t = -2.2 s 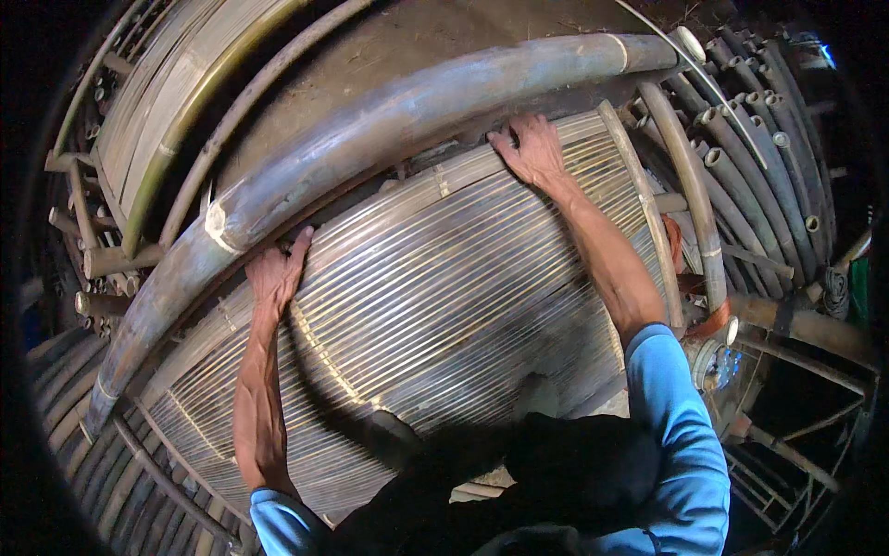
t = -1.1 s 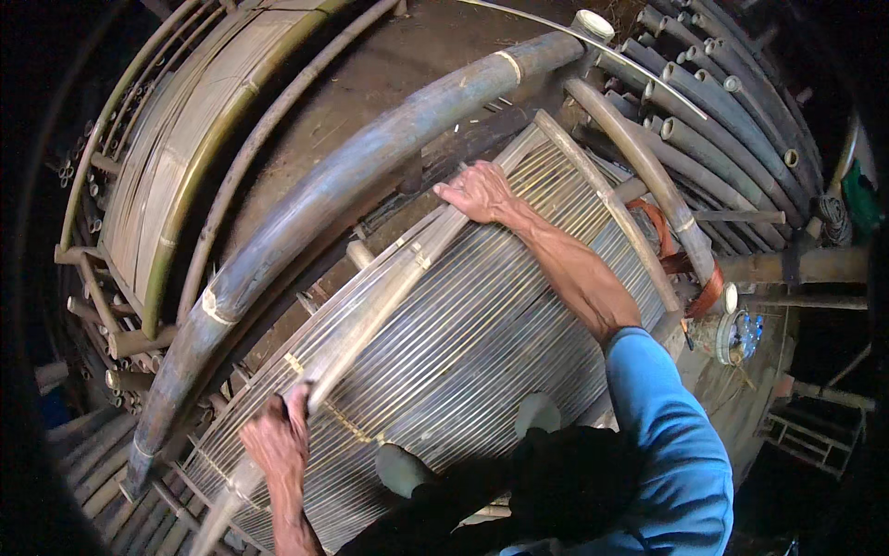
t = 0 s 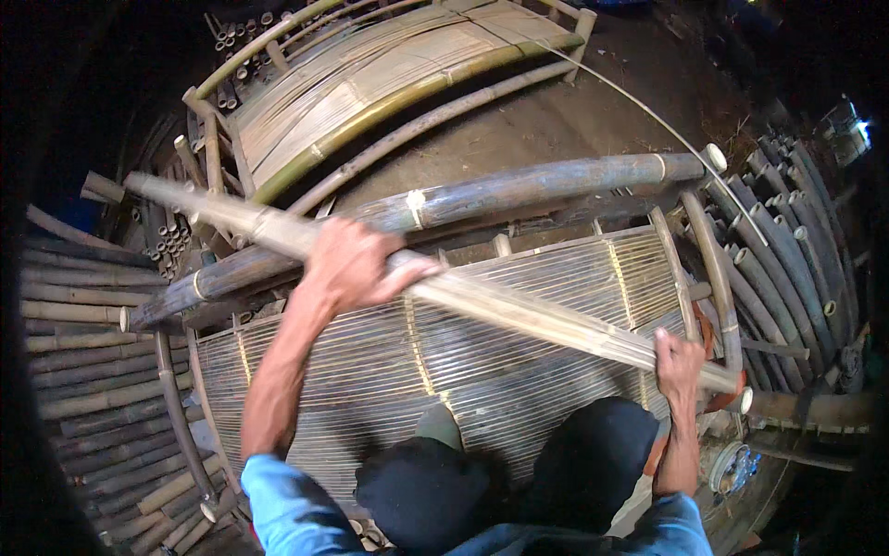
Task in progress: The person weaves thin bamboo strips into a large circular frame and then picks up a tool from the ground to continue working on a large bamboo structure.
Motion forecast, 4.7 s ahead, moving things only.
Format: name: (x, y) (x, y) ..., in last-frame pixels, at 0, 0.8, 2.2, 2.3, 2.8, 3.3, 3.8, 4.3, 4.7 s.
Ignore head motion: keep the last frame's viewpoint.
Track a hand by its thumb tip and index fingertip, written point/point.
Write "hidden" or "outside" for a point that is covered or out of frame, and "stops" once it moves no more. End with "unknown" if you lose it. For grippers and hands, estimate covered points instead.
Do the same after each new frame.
bundle of pale bamboo strips: (444, 285) (487, 257) (640, 225) (653, 201) (623, 109) (618, 121) (625, 119) (624, 115) (629, 125)
left hand: (430, 274)/(380, 269) (535, 290)/(541, 290) (609, 191)/(588, 188) (595, 161)/(562, 138) (559, 181)/(533, 174) (555, 183)/(525, 183) (553, 180)/(522, 181) stops
right hand: (656, 332)/(658, 347) (641, 394)/(644, 416) (695, 314)/(699, 339) (704, 275)/(708, 303) (657, 137)/(674, 172) (655, 154)/(679, 172) (667, 152)/(695, 172) (670, 152)/(693, 169) (674, 155)/(697, 168)

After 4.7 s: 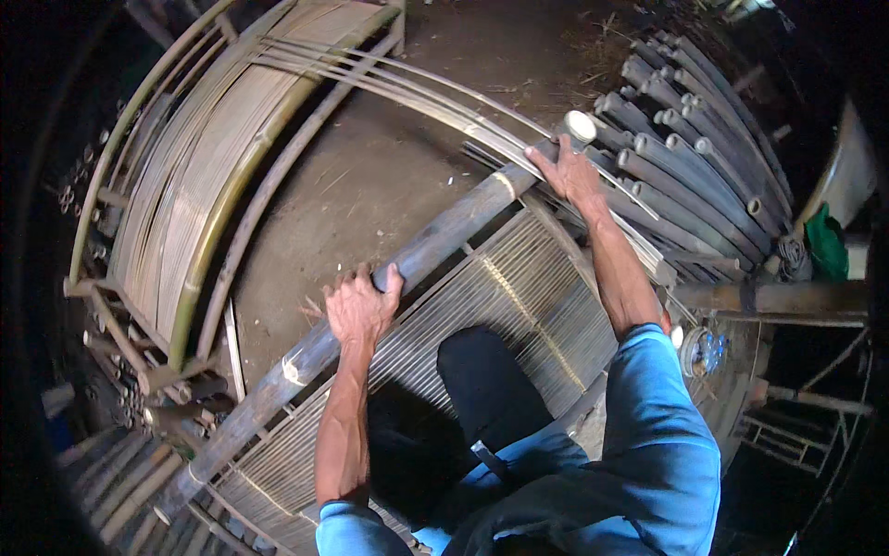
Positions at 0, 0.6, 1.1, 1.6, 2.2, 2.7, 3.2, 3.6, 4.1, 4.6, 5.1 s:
bundle of pale bamboo strips: (465, 128) (492, 140) (482, 136) (485, 131) (483, 117) (476, 115) (479, 114) (480, 116) (480, 115) (472, 116) (471, 111)
right hand: (526, 152)/(560, 144) (569, 176)/(573, 179) (570, 171)/(575, 172) (576, 174)/(582, 169) (579, 174)/(585, 168) (559, 186)/(564, 186) (563, 184)/(567, 193) (558, 187)/(567, 197) (559, 188)/(571, 187) (565, 192)/(562, 176) (557, 181)/(561, 174)

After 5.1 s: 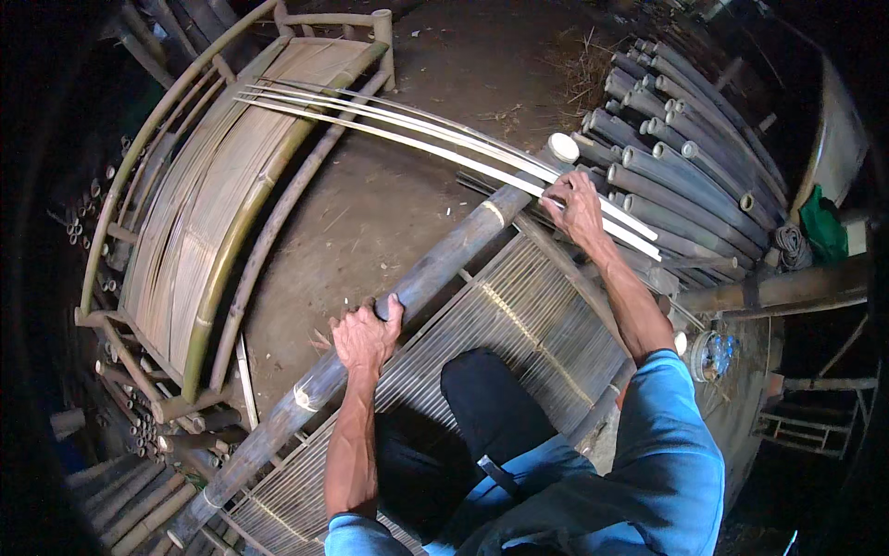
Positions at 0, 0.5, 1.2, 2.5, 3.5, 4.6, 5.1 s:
bundle of pale bamboo strips: (458, 143) (486, 150) stops
bundle of thin grey bamboo strips: hidden hidden (422, 376) (407, 344) (418, 374) (470, 442) (521, 439)
left hand: (393, 297)/(370, 303) (393, 300)/(368, 304) (406, 349)/(396, 329) (351, 394)/(332, 403) (349, 425)/(335, 443) (427, 447)/(417, 463) (456, 458)/(439, 473)
right hand: (544, 203)/(548, 196) (522, 227)/(521, 207) (607, 526)/(572, 502) (438, 304)/(450, 290) (450, 322)/(474, 319) (598, 350)/(614, 352) (635, 353)/(644, 355)

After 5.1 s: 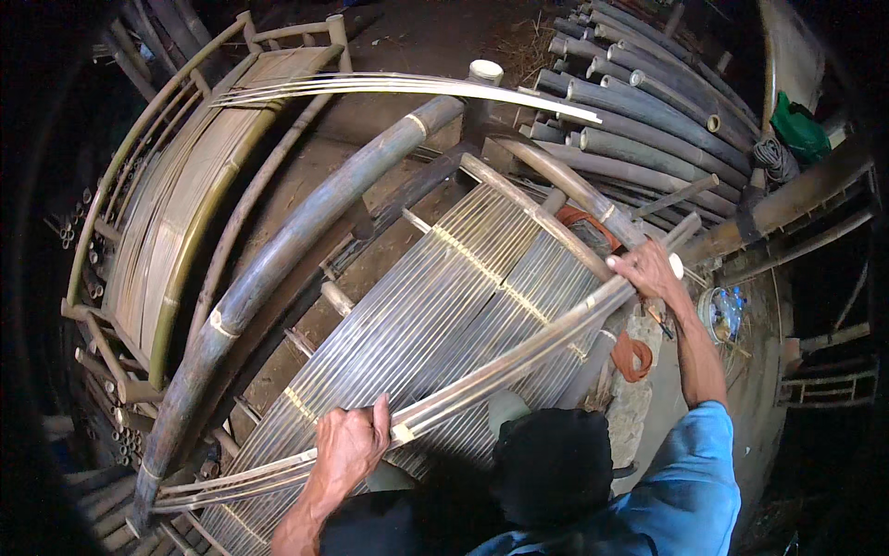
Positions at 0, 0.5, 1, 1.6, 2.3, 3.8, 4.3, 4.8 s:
bundle of thin grey bamboo strips: (479, 385) (371, 289) (342, 276) (331, 283) (342, 283) (345, 267) (358, 284) (347, 289)
left hand: (383, 400)/(368, 427) (310, 241)/(293, 268) (430, 315)/(441, 320) (411, 329)/(425, 339) (404, 314)/(413, 322) (393, 297)/(407, 309) (379, 286)/(396, 287) (386, 306)/(401, 310)
right hand: (611, 264)/(627, 274) (594, 291)/(611, 315) (549, 348)/(553, 364) (528, 390)/(535, 399) (495, 205)/(489, 189) (500, 373)/(510, 367) (507, 281)/(498, 261) (402, 148)/(396, 137)

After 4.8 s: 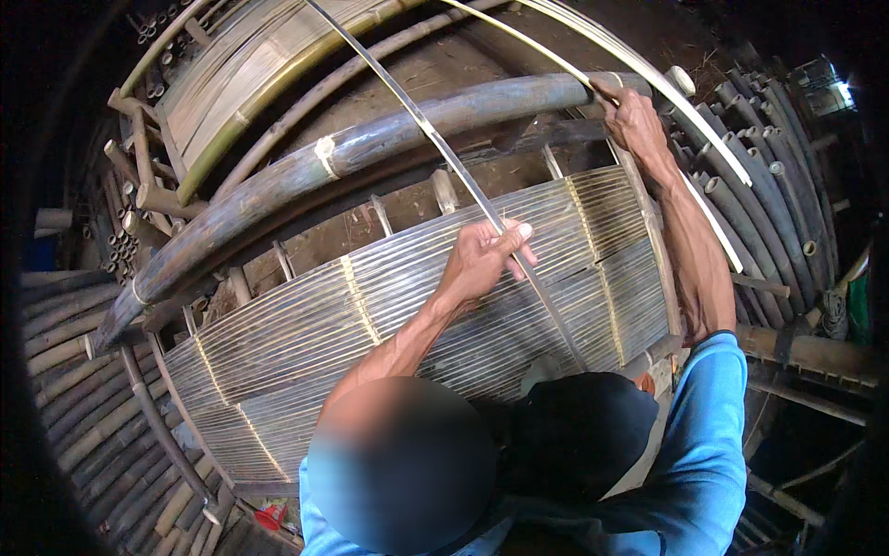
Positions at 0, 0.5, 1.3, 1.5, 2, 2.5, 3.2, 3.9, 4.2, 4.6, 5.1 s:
bundle of thin grey bamboo strips: (472, 188) (464, 184) (444, 182) (470, 163) (563, 132) (601, 82) (618, 61) (690, 124) stops
group of grey bamboo slats: (414, 243) (414, 243) (414, 243) (414, 243) (414, 243) (414, 243) (414, 243) (414, 243) (489, 209) (496, 189) (478, 192)
left hand: (527, 228)/(532, 239) (526, 233)/(529, 244) (508, 231)/(513, 243) (524, 206)/(529, 219) (462, 117)/(444, 112) (401, 114)/(378, 120) (381, 118)/(358, 112) (399, 233)/(368, 210) (384, 281)/(358, 276) (372, 275)/(360, 265) (368, 250)/(351, 239)
right hand: (601, 97)/(597, 83) (601, 76)/(593, 62) (599, 103)/(606, 88) (591, 299)/(580, 284) (663, 253)/(662, 243) (634, 110)/(628, 97) (646, 94)/(644, 85) (589, 178)/(607, 169) (565, 163)/(582, 149) (567, 149)/(582, 137) (556, 137)/(577, 130)

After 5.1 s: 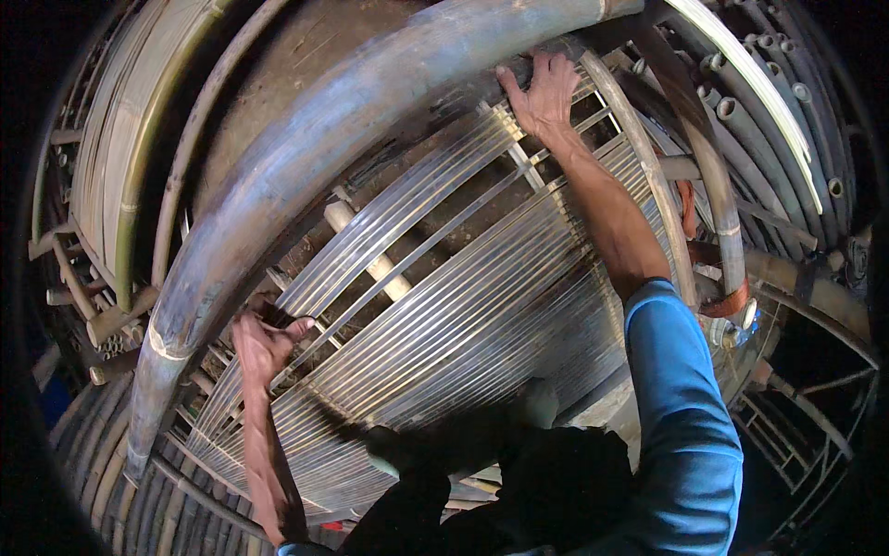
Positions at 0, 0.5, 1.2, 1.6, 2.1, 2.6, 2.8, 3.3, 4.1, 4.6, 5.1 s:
group of grey bamboo slats: (389, 222) (362, 222) stops
group of grey bamboo slats: (438, 296) (438, 296) (438, 296) (430, 280) (418, 270) (384, 246) stops
narrow group of grey bamboo slats: (458, 325) (458, 325) (458, 325) (458, 325) (458, 325) (453, 331) (453, 319) (418, 290) (411, 303) stops
few dark grey bamboo slats: hidden hidden hidden hidden hidden (469, 352) (469, 352) (469, 352) (459, 360) (416, 384) (325, 460)
left hand: (295, 319)/(273, 312) (322, 332)/(299, 335) (329, 328)/(311, 339) (334, 350)/(308, 349) (338, 380)/(319, 377) (351, 393)/(335, 387) (373, 390)/(351, 380) (348, 394)/(339, 386) (412, 393)/(375, 381) (389, 403)/(371, 392) (345, 489)/(332, 480)
right hand: (497, 73)/(528, 54) (515, 173)/(532, 149) (495, 180)/(520, 159) (516, 224)/(543, 177) (480, 215)/(508, 163) (510, 253)/(540, 204) (507, 291)/(532, 246) (471, 253)/(496, 198) (504, 297)/(523, 264) (490, 282)/(508, 240) (320, 310)/(290, 279)

